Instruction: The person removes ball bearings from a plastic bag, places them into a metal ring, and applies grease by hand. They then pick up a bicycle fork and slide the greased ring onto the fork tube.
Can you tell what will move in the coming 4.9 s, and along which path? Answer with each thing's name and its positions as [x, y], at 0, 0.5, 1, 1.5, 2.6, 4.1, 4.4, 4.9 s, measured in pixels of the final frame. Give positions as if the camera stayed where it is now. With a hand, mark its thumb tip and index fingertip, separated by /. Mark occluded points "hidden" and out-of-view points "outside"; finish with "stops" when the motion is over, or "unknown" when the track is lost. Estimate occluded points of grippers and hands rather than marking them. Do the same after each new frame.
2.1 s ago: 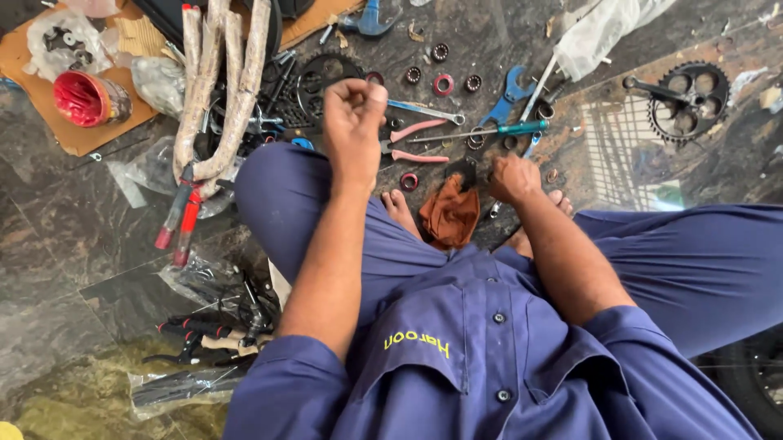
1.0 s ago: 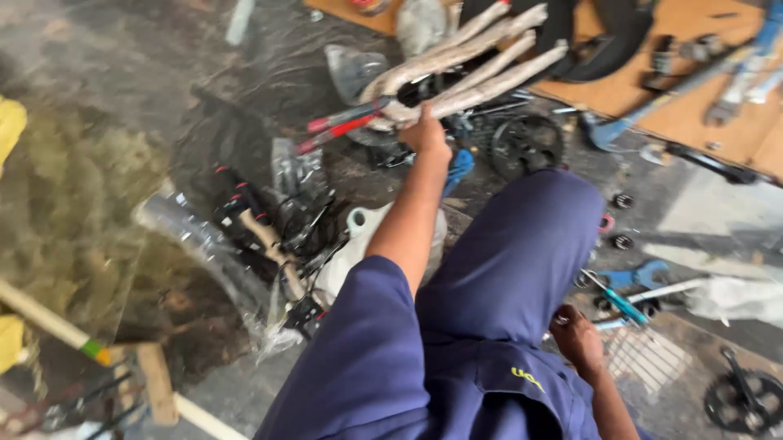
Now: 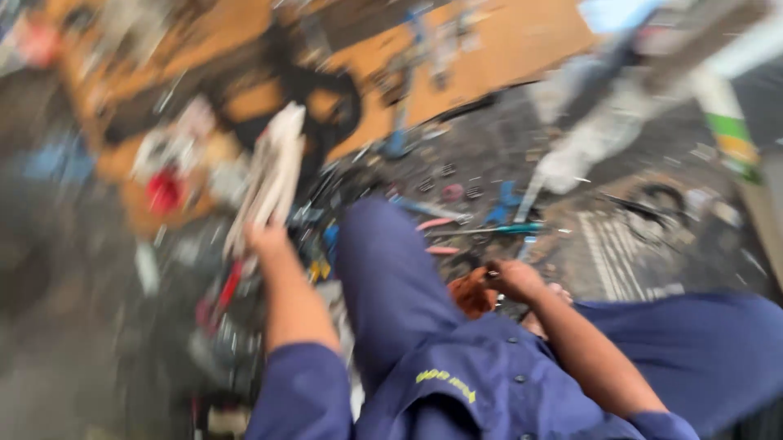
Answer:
wrapped bicycle fork with grey tube: [254, 202] [176, 265] [168, 297] [180, 291] [148, 301] stops
orange rag: [472, 291] [472, 291] hidden hidden hidden [529, 231] [515, 259] [553, 260]
left hand: [265, 185]/[267, 184] [173, 265]/[174, 261] [160, 304]/[167, 297] [169, 303]/[176, 295] [294, 223]/[285, 201] [536, 280]/[545, 266] [537, 289]/[531, 285] [558, 281]/[561, 270]
right hand: [483, 284]/[489, 270] [487, 274]/[490, 259] [494, 276]/[498, 259] [499, 271]/[499, 257] [494, 272]/[496, 256] [524, 249]/[517, 245] [536, 238]/[538, 235] [576, 247]/[576, 235]

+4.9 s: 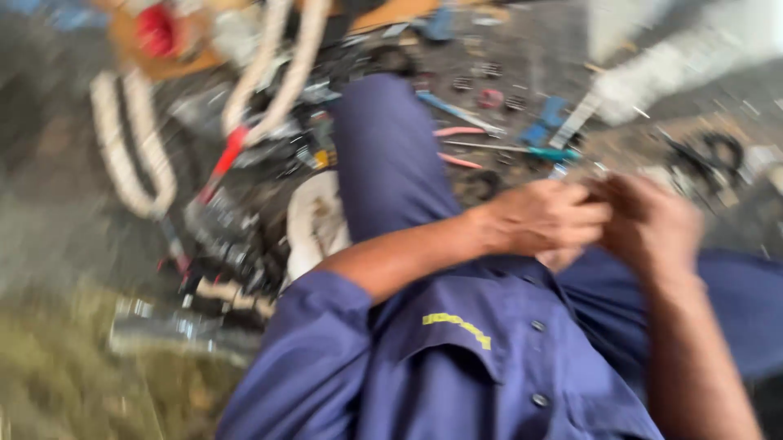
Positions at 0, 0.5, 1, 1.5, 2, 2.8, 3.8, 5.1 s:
wrapped bicycle fork with red tube: [259, 100] [259, 100] [265, 120] [264, 114] [227, 16] [526, 179] [506, 243] [520, 222]
orange rag: [576, 215] [613, 221] [639, 210] stops
metal brake caliper: hidden hidden hidden hidden hidden hidden [318, 109] [529, 118]
left hand: [579, 240]/[586, 229] [304, 99]/[304, 95] [267, 113]/[292, 112] [251, 110]/[261, 107] [247, 20]/[234, 4] [522, 239]/[527, 210] [337, 116]/[316, 105] [535, 124]/[545, 114]
right hand: [608, 206]/[613, 192] [658, 211]/[678, 200] [656, 230]/[675, 215] [660, 240]/[678, 223] [634, 217]/[655, 197] [529, 208]/[535, 183] [539, 267]/[528, 252] [540, 220]/[532, 190]

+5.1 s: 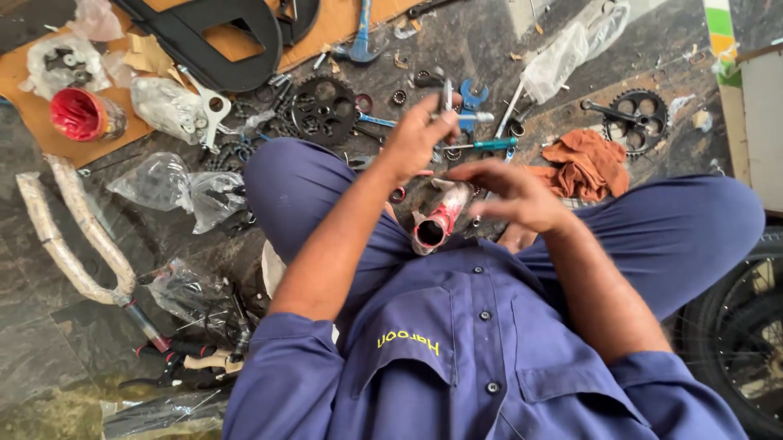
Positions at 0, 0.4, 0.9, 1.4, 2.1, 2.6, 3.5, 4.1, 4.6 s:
wrapped bicycle fork with red tube: [445, 214] [445, 214] [445, 214] [445, 214] [445, 214] [445, 214] [445, 212] [408, 243] [419, 231]
metal brake caliper: [447, 110] [464, 122] [466, 119] [473, 119] [476, 122] [478, 120] [470, 106] [307, 96] [268, 125]
left hand: [452, 115]/[460, 103] [466, 126]/[476, 118] [470, 126]/[481, 113] [478, 132]/[487, 117] [480, 135]/[488, 119] [481, 135]/[487, 120] [481, 115]/[489, 101] [268, 66]/[292, 57] [222, 101]/[246, 87]
right hand: [476, 203]/[463, 177] [505, 136]/[491, 160] [507, 140]/[493, 151] [514, 146]/[505, 145] [504, 148]/[495, 149] [509, 154]/[501, 143] [467, 203]/[466, 175] [445, 200]/[427, 174] [446, 192]/[428, 170]

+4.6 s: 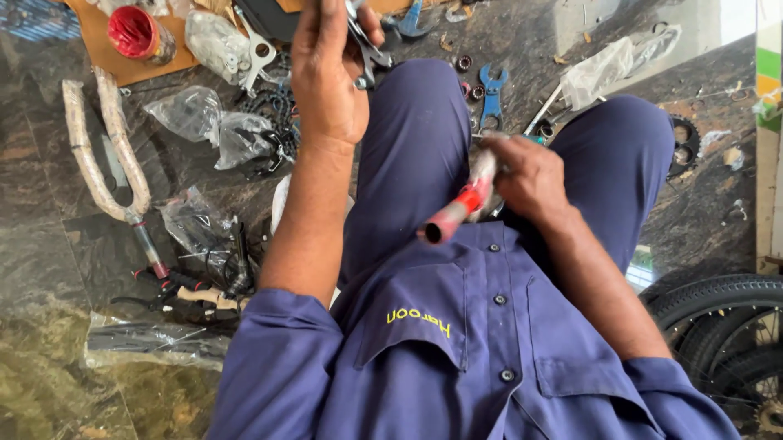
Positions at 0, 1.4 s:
wrapped bicycle fork with red tube: [475, 189] [492, 146]
metal brake caliper: [362, 43] [363, 89]
left hand: [328, 4]/outside [357, 93]/[370, 75]
right hand: [495, 168]/[483, 141] [540, 208]/[540, 200]

